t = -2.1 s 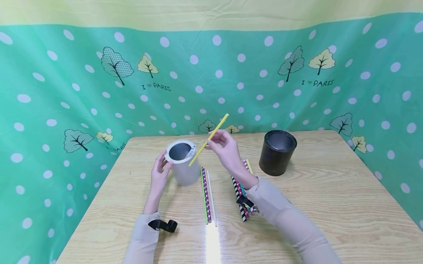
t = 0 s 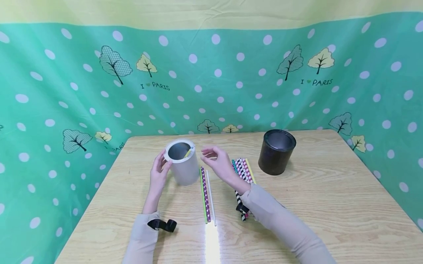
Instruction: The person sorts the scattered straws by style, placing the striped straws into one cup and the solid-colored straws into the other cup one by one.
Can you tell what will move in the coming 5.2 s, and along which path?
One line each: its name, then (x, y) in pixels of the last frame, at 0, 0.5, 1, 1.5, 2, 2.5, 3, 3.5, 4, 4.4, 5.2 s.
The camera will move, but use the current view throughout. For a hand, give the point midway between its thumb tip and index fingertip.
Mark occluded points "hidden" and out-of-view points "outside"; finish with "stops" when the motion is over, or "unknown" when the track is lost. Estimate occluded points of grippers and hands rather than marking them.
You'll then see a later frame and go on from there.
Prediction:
white straw: (211, 197) (211, 197) (211, 197) (211, 197) (211, 197) (211, 197) (211, 197) (214, 197) (215, 196) (216, 197) (216, 187)
right hand: (199, 155) (200, 167) (202, 174) (204, 180) (205, 185) (205, 188) (206, 189) (206, 189) (207, 189) (206, 189) (209, 176)

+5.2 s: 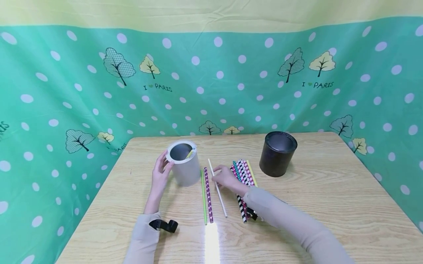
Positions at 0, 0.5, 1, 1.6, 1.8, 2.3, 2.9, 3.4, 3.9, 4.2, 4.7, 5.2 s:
white straw: (217, 188) (215, 181) (214, 176) (212, 161) (211, 156) (207, 145) (203, 136) (196, 139) (190, 152) stops
right hand: (210, 177) (210, 169) (210, 162) (210, 151) (209, 147) (206, 139) (203, 132) (195, 134) (197, 140) (199, 146) (201, 158) (199, 169)

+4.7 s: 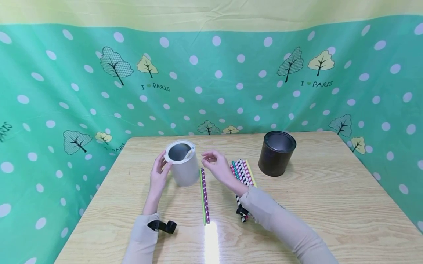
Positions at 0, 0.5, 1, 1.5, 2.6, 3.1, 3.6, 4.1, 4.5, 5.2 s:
right hand: (199, 159) (198, 170) (197, 179) (197, 182) (197, 189) (196, 190) (195, 192) (194, 193) (195, 192) (198, 191)

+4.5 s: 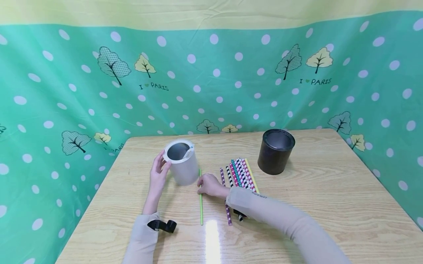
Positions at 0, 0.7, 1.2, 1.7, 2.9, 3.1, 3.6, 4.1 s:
green straw: (201, 196) (204, 196) (206, 194) (207, 192) (209, 164) (209, 159) (207, 144) (201, 134)
right hand: (195, 191) (197, 190) (200, 189) (201, 184) (207, 157) (208, 152) (205, 142) (197, 133)

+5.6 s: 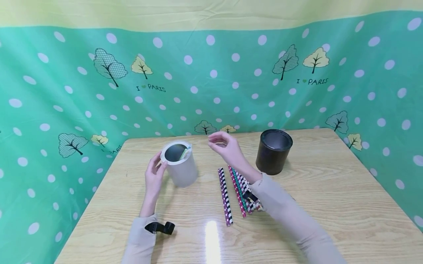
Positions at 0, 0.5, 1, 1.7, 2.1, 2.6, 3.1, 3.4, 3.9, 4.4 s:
left hand: (159, 158) (164, 156) (188, 163) (219, 182) (225, 191) (222, 196) (221, 198) (222, 200) (222, 201) (224, 192)
right hand: (206, 141) (236, 141) (264, 142) (280, 149) stops

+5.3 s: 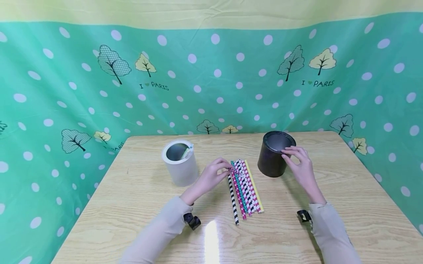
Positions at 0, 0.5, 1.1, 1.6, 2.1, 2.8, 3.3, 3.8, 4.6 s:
purple polka-dot straw: (233, 171) (235, 155) (241, 143) (249, 131) (254, 126) (265, 132) (268, 142) stops
left hand: (230, 171) (234, 159) (241, 145) (249, 133) (255, 125) (266, 132) (258, 145) (250, 160) (240, 173)

